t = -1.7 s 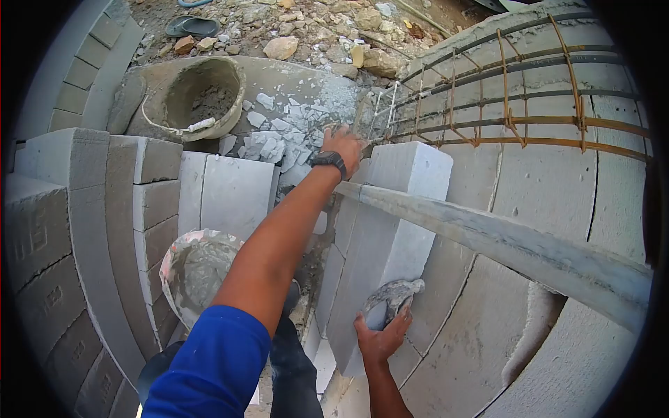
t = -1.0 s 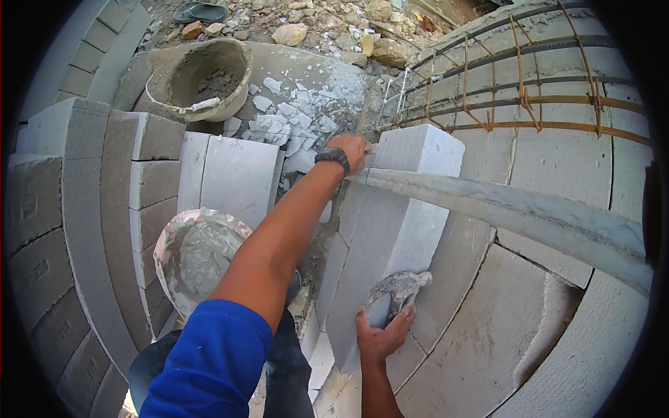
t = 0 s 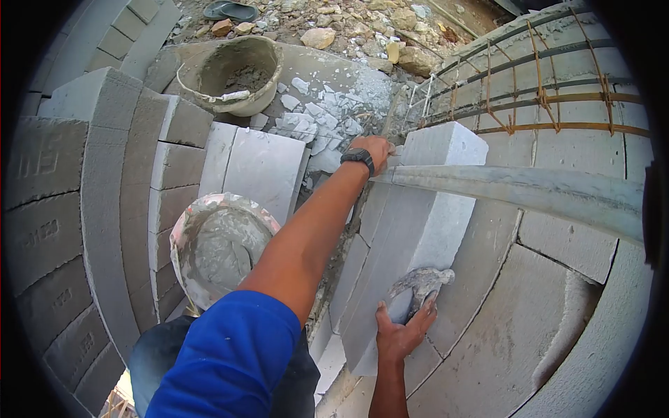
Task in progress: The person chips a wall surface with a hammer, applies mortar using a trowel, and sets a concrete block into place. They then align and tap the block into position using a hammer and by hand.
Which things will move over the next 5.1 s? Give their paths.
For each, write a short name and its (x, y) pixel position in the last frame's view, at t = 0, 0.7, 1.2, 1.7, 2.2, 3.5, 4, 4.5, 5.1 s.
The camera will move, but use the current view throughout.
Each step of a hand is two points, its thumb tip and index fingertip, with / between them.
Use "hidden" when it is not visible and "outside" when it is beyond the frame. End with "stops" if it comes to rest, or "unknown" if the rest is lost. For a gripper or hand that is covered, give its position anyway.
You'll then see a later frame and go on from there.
left hand: (378, 155)/(390, 153) (375, 163)/(384, 160) (364, 165)/(376, 160) (369, 171)/(380, 168) (355, 179)/(364, 169) (350, 364)/(338, 320) (349, 353)/(333, 316) (349, 345)/(336, 317) (340, 340)/(335, 314)
right hand: (382, 307)/(433, 295) (381, 307)/(433, 295) (382, 307)/(433, 298) (383, 306)/(433, 297) (382, 306)/(432, 297) (384, 304)/(438, 295) (359, 355)/(416, 343) stops

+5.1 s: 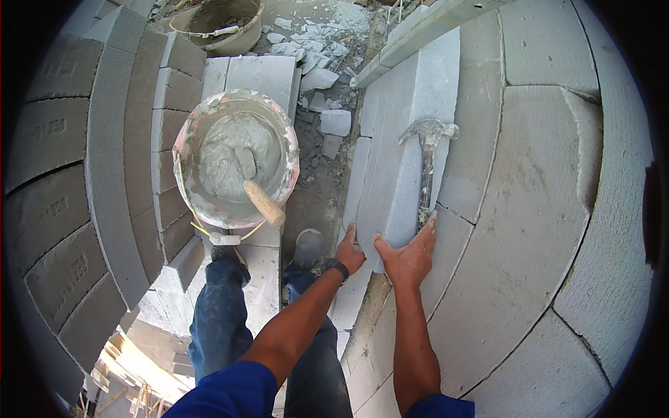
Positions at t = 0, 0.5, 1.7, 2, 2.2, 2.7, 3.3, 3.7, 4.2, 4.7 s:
mortar-covered claw hammer: (428, 162) (428, 162) (431, 165) (445, 254) (418, 246) (413, 245) (413, 234) (413, 242) (411, 242) (414, 255)
left hand: (359, 249)/(349, 221) (364, 249)/(349, 222) (392, 241)/(382, 212) (398, 241)/(387, 213) (396, 240)/(383, 212) (388, 237)/(377, 209) (393, 239)/(382, 209) (401, 240)/(387, 212) (395, 236)/(377, 208) (394, 239)/(377, 212)
right hand: (380, 239)/(438, 215) (381, 239)/(439, 217) (428, 215)/(436, 215) (423, 293)/(417, 283) (407, 277)/(399, 277) (402, 279)/(399, 276) (405, 270)/(400, 273) (405, 278)/(400, 278) (400, 273)/(395, 276) (400, 289)/(391, 292)

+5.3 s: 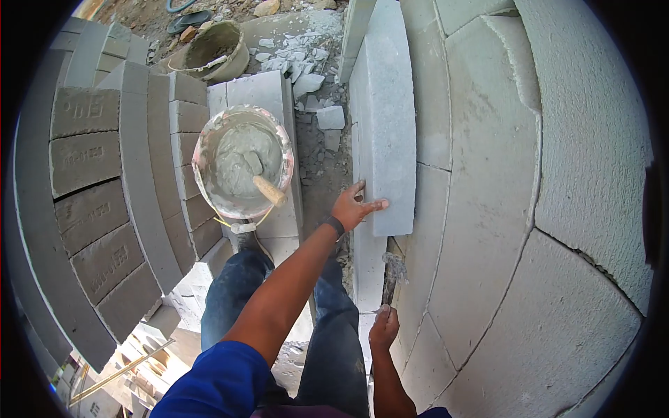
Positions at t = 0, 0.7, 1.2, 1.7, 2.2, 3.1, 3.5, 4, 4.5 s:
mortar-covered claw hammer: (391, 280) (390, 170) (389, 158) stops
left hand: (386, 204)/(362, 182) (341, 234)/(333, 224) (362, 212)/(363, 207) (361, 206)/(365, 208) stops
right hand: (385, 307)/(380, 313) (389, 211)/(404, 208) (365, 207)/(414, 179) stops

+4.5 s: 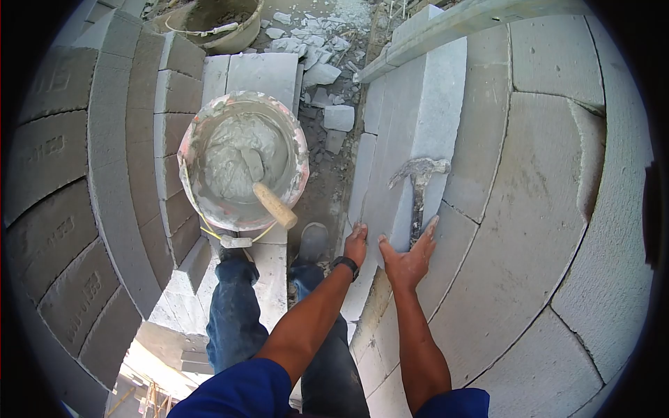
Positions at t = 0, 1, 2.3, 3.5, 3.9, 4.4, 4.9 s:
mortar-covered claw hammer: (419, 193) (364, 136) (417, 261) (358, 298) (269, 258) (271, 262) (272, 267)
left hand: (363, 224)/(360, 224) (372, 222)/(373, 212) (373, 204)/(367, 214) (341, 226)/(336, 220) (326, 296)/(316, 266) (334, 265)/(318, 242) (348, 249)/(333, 232)
right hand: (385, 242)/(438, 220) (362, 179)/(375, 173) (393, 283)/(388, 282) (345, 323)/(345, 328) (266, 308)/(276, 297) (427, 171)/(454, 157) (413, 157)/(451, 138)

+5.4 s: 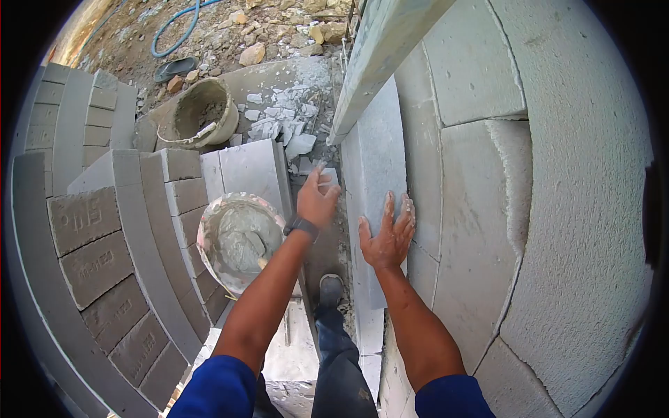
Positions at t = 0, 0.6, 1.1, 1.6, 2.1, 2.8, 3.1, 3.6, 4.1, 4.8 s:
left hand: (338, 189)/(322, 168) (342, 137)/(340, 121) (344, 133)/(343, 113) (344, 138)/(344, 121) (341, 138)/(344, 122) (328, 116)/(333, 122) (338, 107)/(344, 128) (338, 104)/(349, 124) (333, 106)/(345, 114) (343, 103)/(348, 120)

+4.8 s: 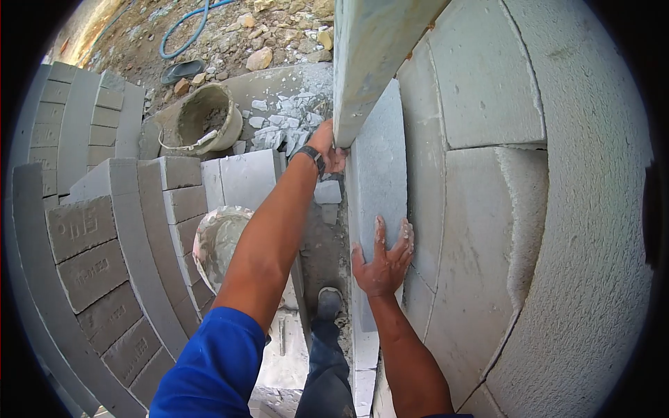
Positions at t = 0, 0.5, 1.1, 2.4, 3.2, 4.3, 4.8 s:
left hand: (343, 116)/(348, 135) (339, 114)/(350, 130) (336, 113)/(350, 131) (332, 135)/(336, 130) (336, 140)/(339, 129) (348, 153)/(345, 135) (344, 147)/(336, 136)

